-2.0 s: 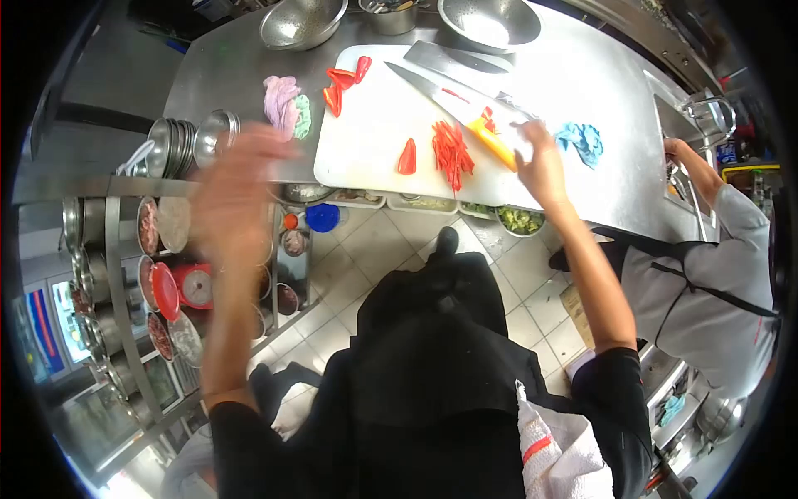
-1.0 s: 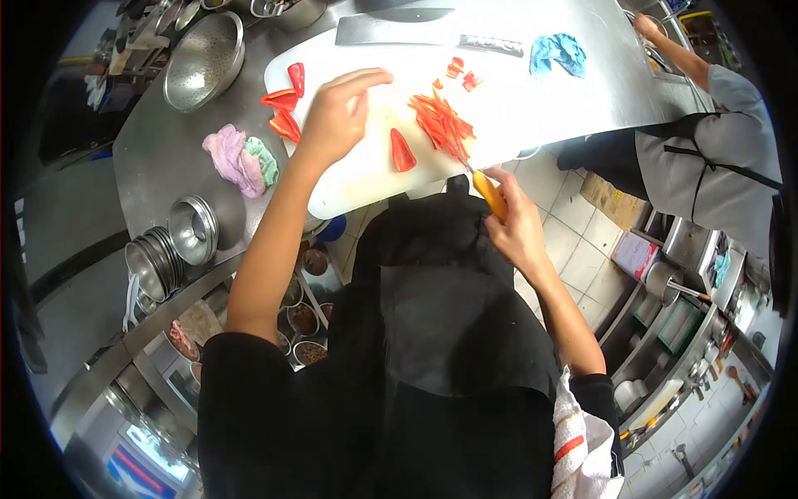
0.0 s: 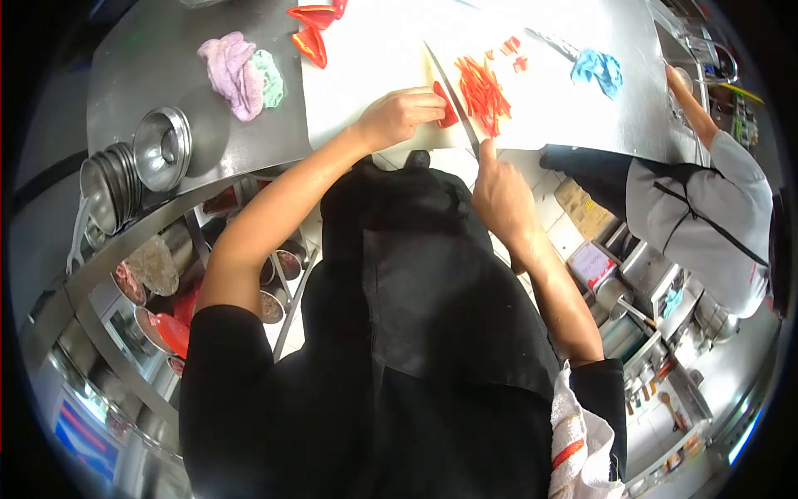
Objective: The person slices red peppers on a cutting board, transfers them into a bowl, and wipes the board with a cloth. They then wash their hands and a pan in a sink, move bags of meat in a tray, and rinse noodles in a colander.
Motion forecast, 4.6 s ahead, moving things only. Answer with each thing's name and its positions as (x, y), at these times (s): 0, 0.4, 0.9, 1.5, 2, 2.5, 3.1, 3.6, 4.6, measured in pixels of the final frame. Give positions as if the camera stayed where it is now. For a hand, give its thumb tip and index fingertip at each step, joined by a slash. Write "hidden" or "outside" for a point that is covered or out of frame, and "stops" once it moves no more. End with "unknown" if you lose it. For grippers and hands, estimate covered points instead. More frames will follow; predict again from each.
yellow-handled knife: (474, 143) (452, 100) (454, 100) (464, 93) (472, 115) (446, 100) (447, 126) (434, 94) (473, 134)
left hand: (419, 116)/(442, 115) (422, 118)/(440, 118) (420, 110)/(436, 111) (422, 113)/(432, 115) (418, 116)/(433, 114) (420, 116)/(433, 113) (421, 113)/(433, 108) (423, 114)/(426, 115) (471, 130)/(480, 120)
right hand: (487, 179)/(490, 159) (466, 130)/(469, 117) (466, 127)/(471, 110) (470, 112)/(474, 106) (485, 149)/(490, 132) (459, 129)/(461, 116) (464, 148)/(467, 124) (448, 130)/(451, 117) (479, 155)/(490, 133)

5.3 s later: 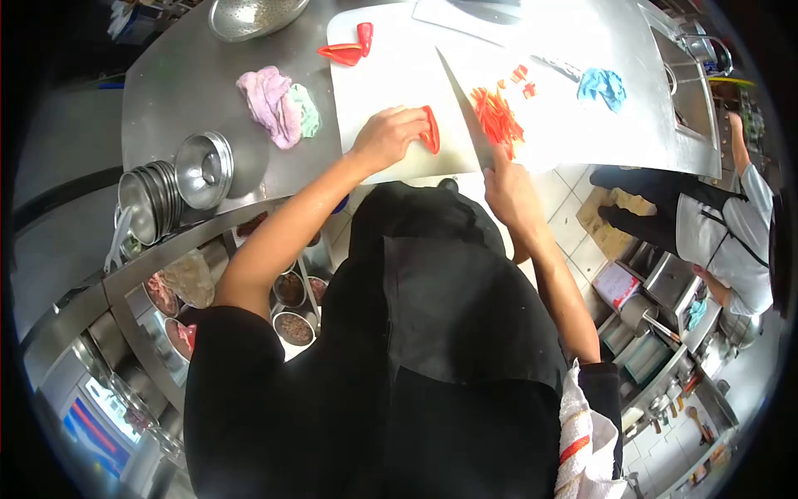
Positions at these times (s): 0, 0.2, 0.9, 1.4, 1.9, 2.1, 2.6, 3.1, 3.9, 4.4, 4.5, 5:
yellow-handled knife: (480, 142) (471, 142) (462, 125) (470, 151) (470, 136) (477, 155) (475, 152) (461, 132) (472, 129) (457, 131) (460, 128) (469, 147)
red pepper piece: (430, 130) (443, 130) (456, 136) (452, 135) (455, 133) (456, 134) (456, 137) (454, 140) stops
left hand: (411, 130)/(422, 126) (424, 125)/(435, 118) (436, 129)/(448, 131) (431, 130)/(443, 130) (434, 127)/(450, 128) (434, 126)/(449, 126) (432, 128)/(449, 128) (430, 127)/(448, 128) (428, 135)/(443, 130) (430, 132)/(444, 128) (431, 131)/(447, 128) (434, 136)/(442, 132)
right hand: (493, 171)/(496, 157) (488, 170)/(488, 158) (480, 151)/(479, 139) (478, 173)/(484, 165) (485, 155)/(484, 145) (492, 180)/(492, 170) (489, 180)/(490, 165) (474, 151)/(475, 139) (482, 149)/(486, 138) (474, 153)/(473, 140) (474, 151)/(474, 138) (480, 174)/(481, 158)

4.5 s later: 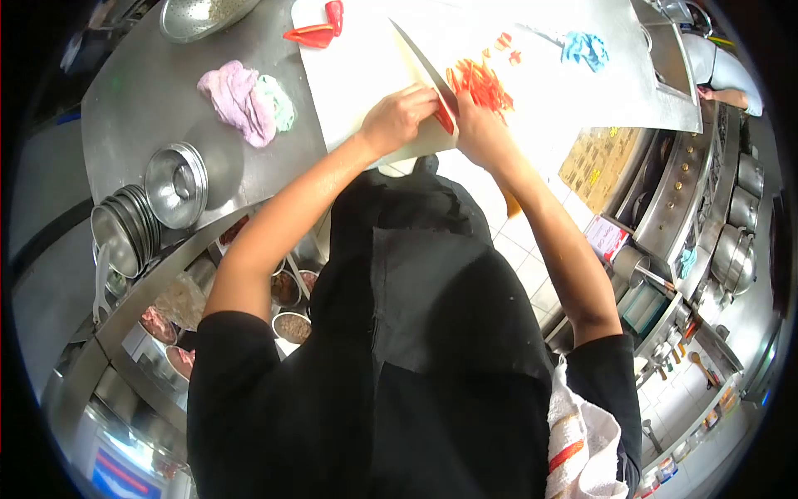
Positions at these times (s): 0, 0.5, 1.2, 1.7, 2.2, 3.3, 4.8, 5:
yellow-handled knife: (450, 102) (461, 122) (445, 107) (451, 129) (491, 119) (477, 120) (455, 144) (435, 112)
red pepper piece: (311, 36) (311, 36) (311, 36) (311, 36) (311, 36) (412, 102) (430, 114) (405, 117)
left hand: (420, 108)/(436, 104) (424, 114)/(432, 109) (418, 109)/(429, 105) (419, 110)/(429, 105) (446, 103)/(455, 97) (392, 114)/(407, 107) (405, 117)/(426, 112) (388, 122)/(406, 116)
right hand: (467, 126)/(465, 112) (476, 149)/(475, 132) (465, 133)/(462, 117) (458, 150)/(462, 132) (500, 133)/(500, 121) (493, 149)/(493, 133) (472, 178)/(471, 157) (456, 134)/(456, 117)

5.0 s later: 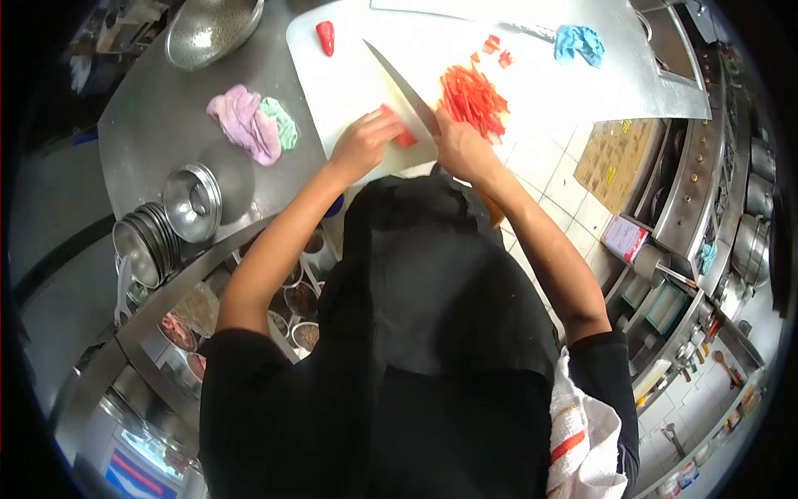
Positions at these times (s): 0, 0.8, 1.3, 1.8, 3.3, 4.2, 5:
yellow-handled knife: (428, 121) (447, 148) (436, 131) (441, 117) (434, 158) (441, 159) (456, 156)
red pepper piece: (399, 128) (384, 135) (384, 135) (384, 135) (366, 108) hidden hidden
red pepper piece: (325, 37) (325, 37) (325, 37) (325, 37) (325, 37) (325, 41) (352, 102)
left hand: (383, 134)/(399, 128) (365, 99)/(377, 93) (364, 92)/(378, 83) (357, 109)/(369, 97) (351, 121)/(355, 114) (313, 41)/(328, 29) (346, 108)/(340, 95)
right hand: (450, 141)/(448, 124) (468, 179)/(464, 157) (456, 152)/(451, 134) (457, 144)/(458, 126) (457, 183)/(458, 167) (452, 180)/(454, 161) (466, 180)/(471, 162)

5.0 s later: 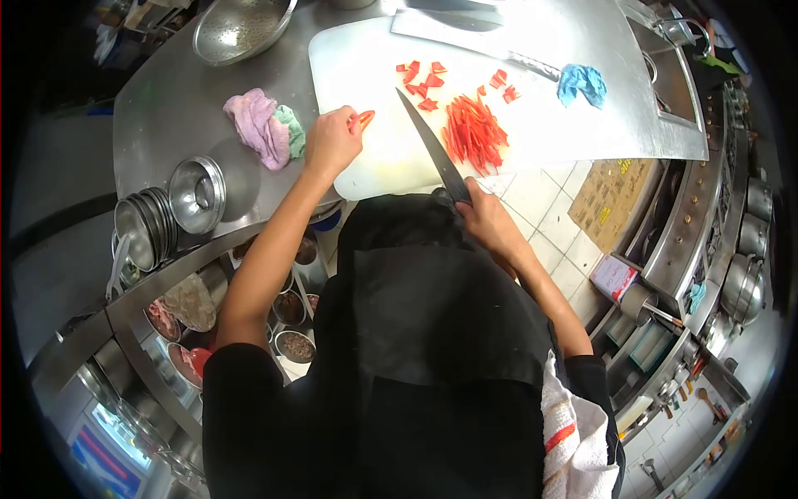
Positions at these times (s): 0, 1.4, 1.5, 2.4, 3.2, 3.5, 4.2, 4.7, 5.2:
yellow-handled knife: (454, 182) (432, 182) (423, 170) (463, 192) (448, 169) (440, 147) (455, 186) (444, 174) (425, 149)
red pepper piece: (363, 121) (381, 140) (382, 138) (373, 158) (373, 158) (373, 158) (419, 163) stops
left hand: (356, 126)/(352, 112) (374, 141)/(373, 133) (375, 145)/(374, 137) (377, 119)/(381, 114) (371, 114)/(377, 114) (359, 117)/(368, 109) (402, 161)/(412, 154) stops
right hand: (461, 206)/(467, 189) (452, 209)/(449, 192) (440, 199)/(439, 182) (473, 218)/(476, 202) (458, 192)/(459, 176) (443, 175)/(447, 161) (470, 217)/(467, 197) (459, 202)/(456, 184) (439, 175)/(439, 163)

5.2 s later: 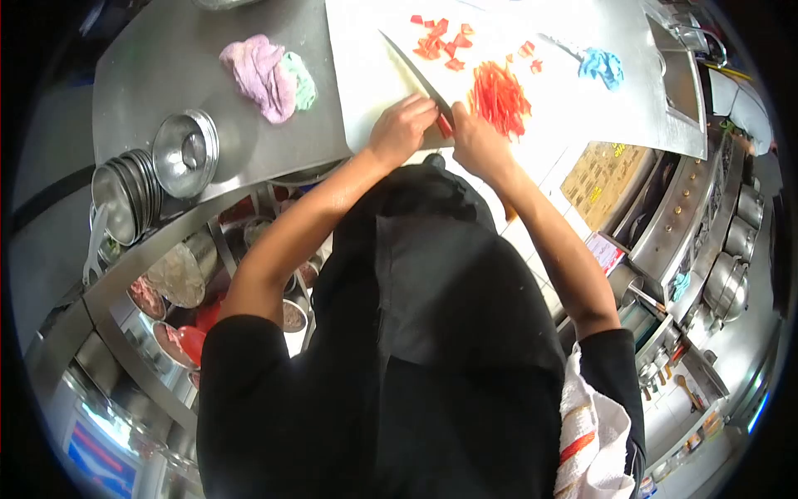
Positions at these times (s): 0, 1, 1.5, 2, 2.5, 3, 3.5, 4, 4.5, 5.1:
yellow-handled knife: (444, 110) (458, 125) (481, 112) (508, 166) (502, 0) outside stops
steel bowl of red peppers: hidden hidden hidden hidden hidden (133, 470) (100, 366) (85, 444) (178, 480) (395, 223)
left hand: (424, 120)/(433, 114) (432, 116)/(438, 112) (459, 129)/(475, 121) (489, 121)/(508, 117) (425, 148)/(428, 127) (203, 478)/(189, 474) (109, 386)/(110, 382) (103, 439)/(101, 430) outside (383, 243)/(383, 240)
right hand: (464, 138)/(465, 126) (466, 145)/(472, 130) (500, 148)/(506, 133) (528, 205)/(541, 194) (542, 23)/(532, 5) (521, 57)/(526, 34) (518, 28)/(514, 15) (534, 26)/(534, 14) (498, 36)/(500, 41) (397, 32)/(402, 11)

